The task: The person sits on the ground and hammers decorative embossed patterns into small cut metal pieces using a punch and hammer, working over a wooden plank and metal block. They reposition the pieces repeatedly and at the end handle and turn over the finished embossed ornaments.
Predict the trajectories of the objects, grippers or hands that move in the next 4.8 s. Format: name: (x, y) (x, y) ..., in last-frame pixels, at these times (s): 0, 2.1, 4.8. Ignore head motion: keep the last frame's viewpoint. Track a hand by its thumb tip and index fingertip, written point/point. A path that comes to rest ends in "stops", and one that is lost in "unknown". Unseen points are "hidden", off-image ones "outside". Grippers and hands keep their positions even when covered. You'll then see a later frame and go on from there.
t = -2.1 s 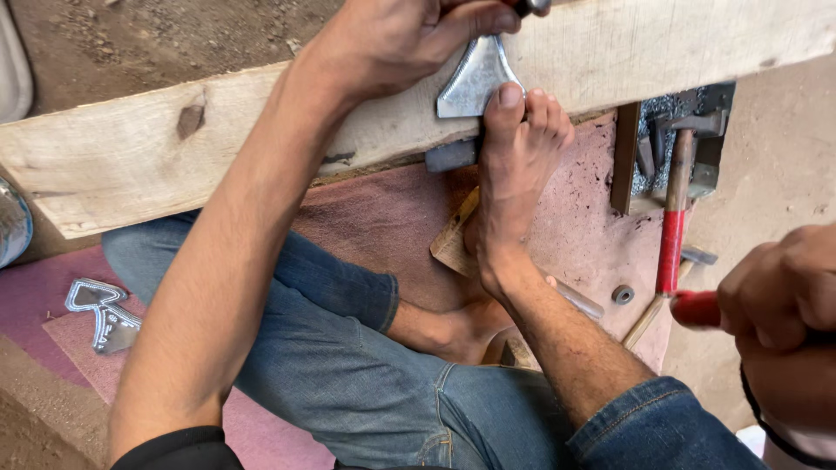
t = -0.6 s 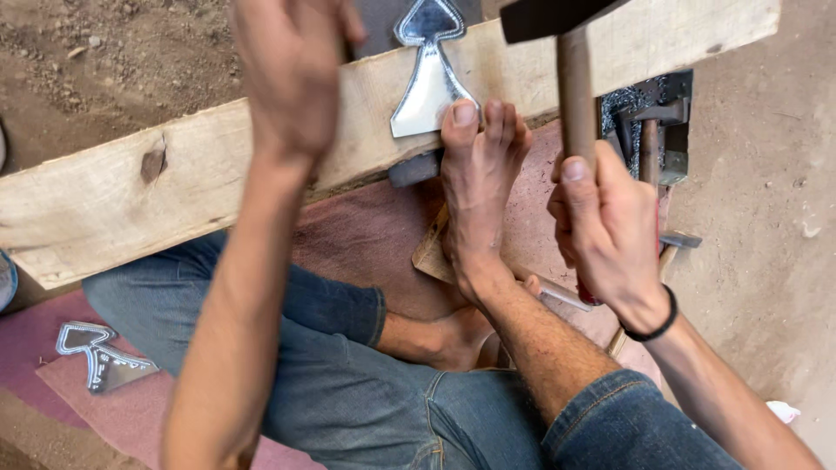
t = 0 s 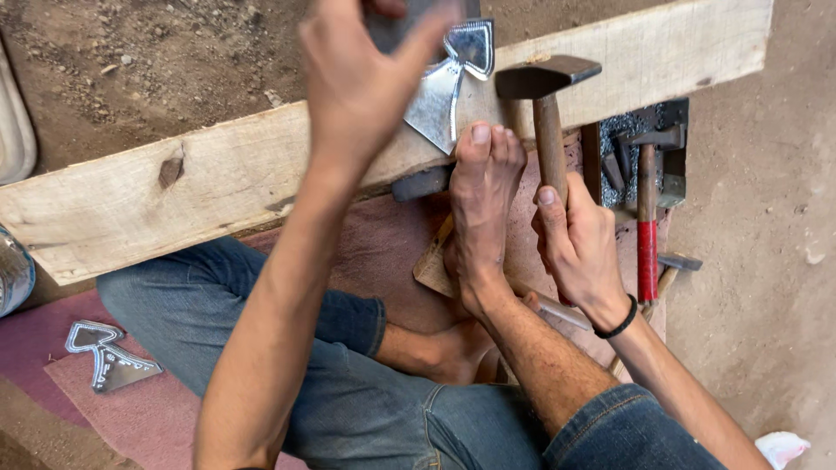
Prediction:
large hammer with red-ended wooden handle: (550, 150) (591, 135) (667, 203)
shiny spade-tipped metal ornament: (447, 81) (430, 124) (430, 124)
right hand: (544, 189)/(545, 206) (630, 192)/(605, 204) (658, 192)/(621, 225)

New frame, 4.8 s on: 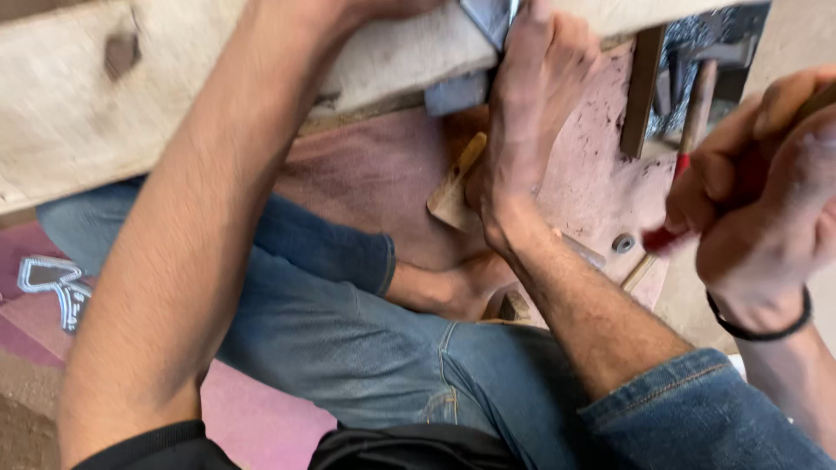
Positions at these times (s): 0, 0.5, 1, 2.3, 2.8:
large hammer with red-ended wooden handle: (803, 124) (820, 73) (658, 76) (603, 96) (611, 93)
right hand: (805, 108)/(716, 154) (766, 125)/(698, 155) (641, 127)/(613, 158) (593, 135)/(589, 159) (602, 135)/(598, 164)

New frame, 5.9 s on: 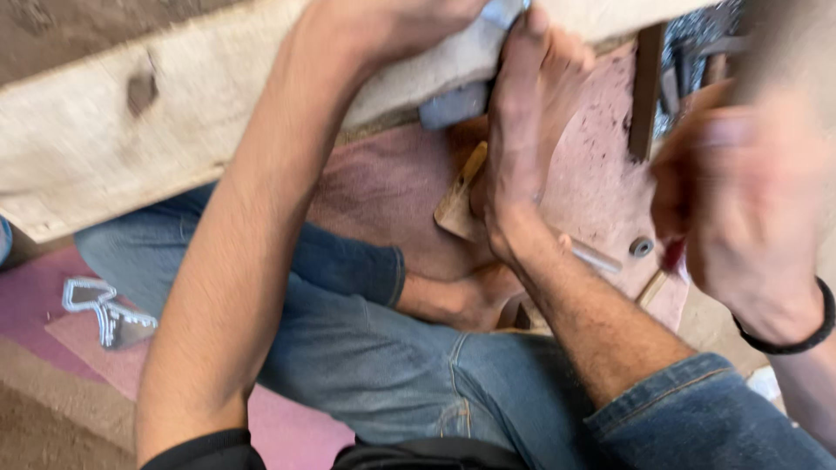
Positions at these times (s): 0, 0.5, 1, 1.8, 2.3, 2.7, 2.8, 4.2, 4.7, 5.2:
large hammer with red-ended wooden handle: (771, 72) (784, 165) (594, 170) (588, 185) (597, 185) (657, 144) (651, 108) (702, 9) (658, 14) (789, 6)
shiny spade-tipped metal ornament: (502, 12) (502, 12) outside outside stops
right hand: (771, 119)/(686, 163) (732, 131)/(671, 180) (607, 193)/(606, 204) (519, 113)/(535, 96) (505, 64)/(521, 41) (639, 174)/(623, 189) (652, 168)/(630, 189) (683, 86)/(667, 125) (711, 89)/(662, 127) (707, 89)/(673, 134)

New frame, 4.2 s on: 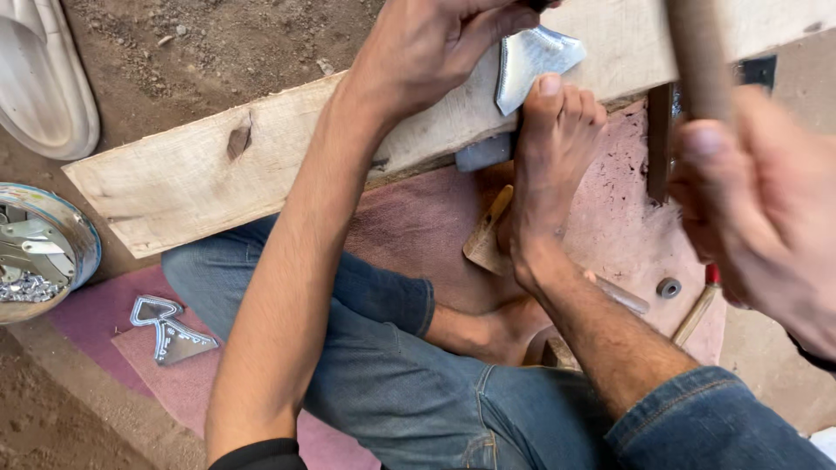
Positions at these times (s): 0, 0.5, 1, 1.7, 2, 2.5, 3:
large hammer with red-ended wooden handle: (700, 72) (662, 76) (774, 69) (685, 71) (668, 91) (663, 119) (667, 103)
steel punch: (536, 4) hidden hidden (544, 7) (535, 13) (541, 22) (542, 26)
left hand: (497, 29)/(499, 23) (530, 21)/(519, 10) unknown
right hand: (690, 132)/(680, 165) (712, 134)/(675, 167) (710, 134)/(687, 172) (692, 147)/(680, 186) (677, 156)/(673, 190) (609, 150)/(618, 159) (640, 172)/(676, 133)

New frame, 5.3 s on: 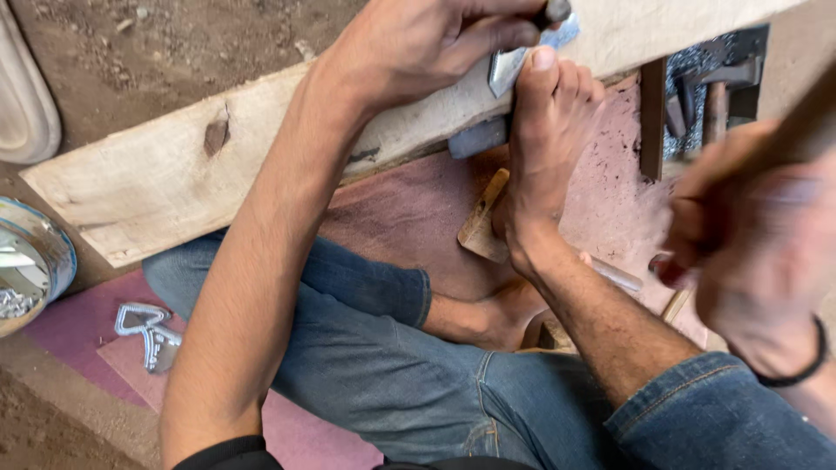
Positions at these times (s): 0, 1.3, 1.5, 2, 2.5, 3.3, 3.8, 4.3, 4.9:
large hammer with red-ended wooden handle: (797, 131) (673, 147) (652, 142) (655, 111) (649, 131) (659, 125) (656, 150) (656, 149) (645, 141)
steel punch: (550, 14) (534, 37) (535, 31) (537, 39) (528, 33) (535, 38) outside outside outside
shiny spade-tipped metal ornament: (522, 50) (522, 50) (522, 50) (522, 50) (522, 50) (522, 50) outside (533, 9) (536, 9)
left hand: (524, 36)/(544, 8) (515, 57)/(537, 27) (513, 52)/(541, 22) (510, 52)/(534, 26) (515, 58)/(536, 28) (520, 44)/(536, 21) outside outside outside
right hand: (546, 84)/(558, 59) (684, 186)/(637, 209) (673, 188)/(639, 212) (668, 182)/(649, 210) (668, 191)/(636, 216) (681, 188)/(649, 221) (682, 192)/(624, 221) (678, 187)/(620, 217) (671, 161)/(612, 197)

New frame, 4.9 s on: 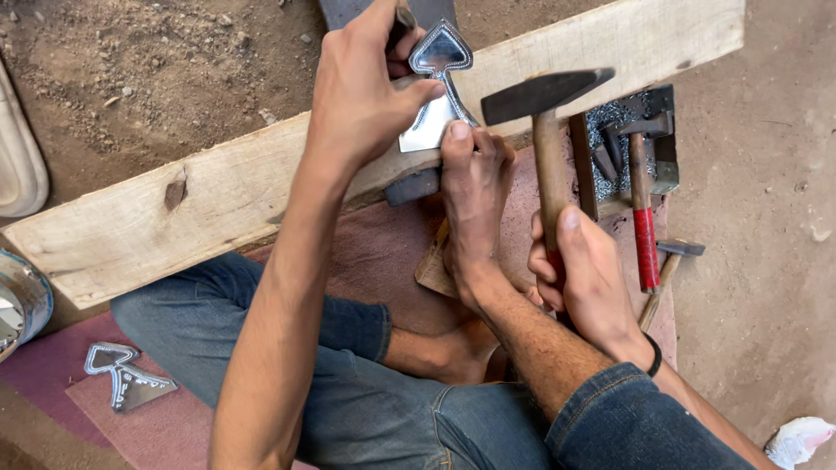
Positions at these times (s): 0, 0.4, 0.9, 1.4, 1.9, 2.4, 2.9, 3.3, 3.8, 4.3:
large hammer with red-ended wooden handle: (554, 189) (550, 180) (561, 177) (549, 186) (569, 160) (535, 160) (535, 162) (535, 161) (535, 161) (571, 165)
steel punch: (401, 21) (418, 60) (421, 82) (417, 88) (397, 30) (414, 37) (434, 45) (451, 52) (474, 82) (475, 78)
shiny spade-tipped metal ornament: (439, 91) (451, 94) (455, 105) (456, 109) (431, 92) (430, 88) (427, 101) stops
left hand: (441, 75)/(410, 33) (438, 84)/(431, 60) (448, 100)/(438, 84) (446, 94)/(436, 83) (433, 70)/(396, 44) (434, 63)/(390, 59) (423, 37)/(437, 32) (454, 75)/(465, 46) (468, 97)/(480, 70) (460, 95)/(476, 73)
right hand: (573, 206)/(536, 237) (570, 177)/(535, 219) (579, 172)/(545, 216) (574, 181)/(543, 225) (580, 180)/(551, 214) (536, 184)/(538, 200) (538, 189)/(538, 204) (536, 191)/(539, 204) (538, 195)/(539, 212) (582, 209)/(570, 228)

